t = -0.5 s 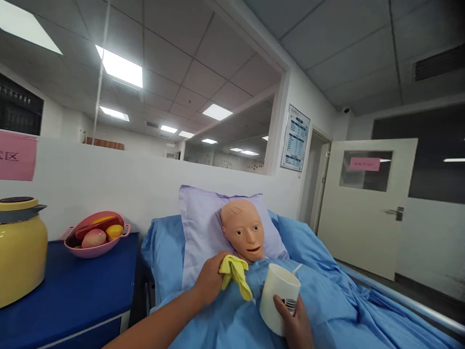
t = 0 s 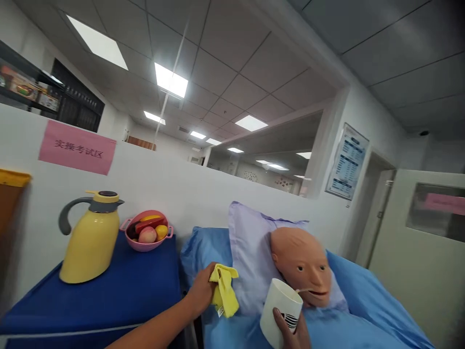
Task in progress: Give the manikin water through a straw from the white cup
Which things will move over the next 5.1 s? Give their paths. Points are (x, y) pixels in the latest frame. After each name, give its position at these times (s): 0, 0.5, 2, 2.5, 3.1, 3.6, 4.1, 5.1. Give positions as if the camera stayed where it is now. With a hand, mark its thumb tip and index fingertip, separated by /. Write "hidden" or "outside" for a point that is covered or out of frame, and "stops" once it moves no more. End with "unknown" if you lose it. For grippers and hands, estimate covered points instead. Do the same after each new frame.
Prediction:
white cup with straw: (280, 313) (178, 272) (162, 265) (162, 265) (162, 264) stops
yellow cloth: (225, 289) (122, 284) (128, 272) (131, 270) (133, 272) stops
left hand: (216, 286)/(223, 279) (121, 273)/(126, 267) (129, 272)/(132, 262) (126, 272)/(129, 262) (122, 276)/(126, 255) (119, 278)/(126, 259) stops
right hand: (274, 304)/(280, 299) (175, 265)/(183, 262) (156, 266)/(170, 252) (155, 265)/(169, 251) (156, 265)/(170, 251) (156, 265)/(170, 252) stops

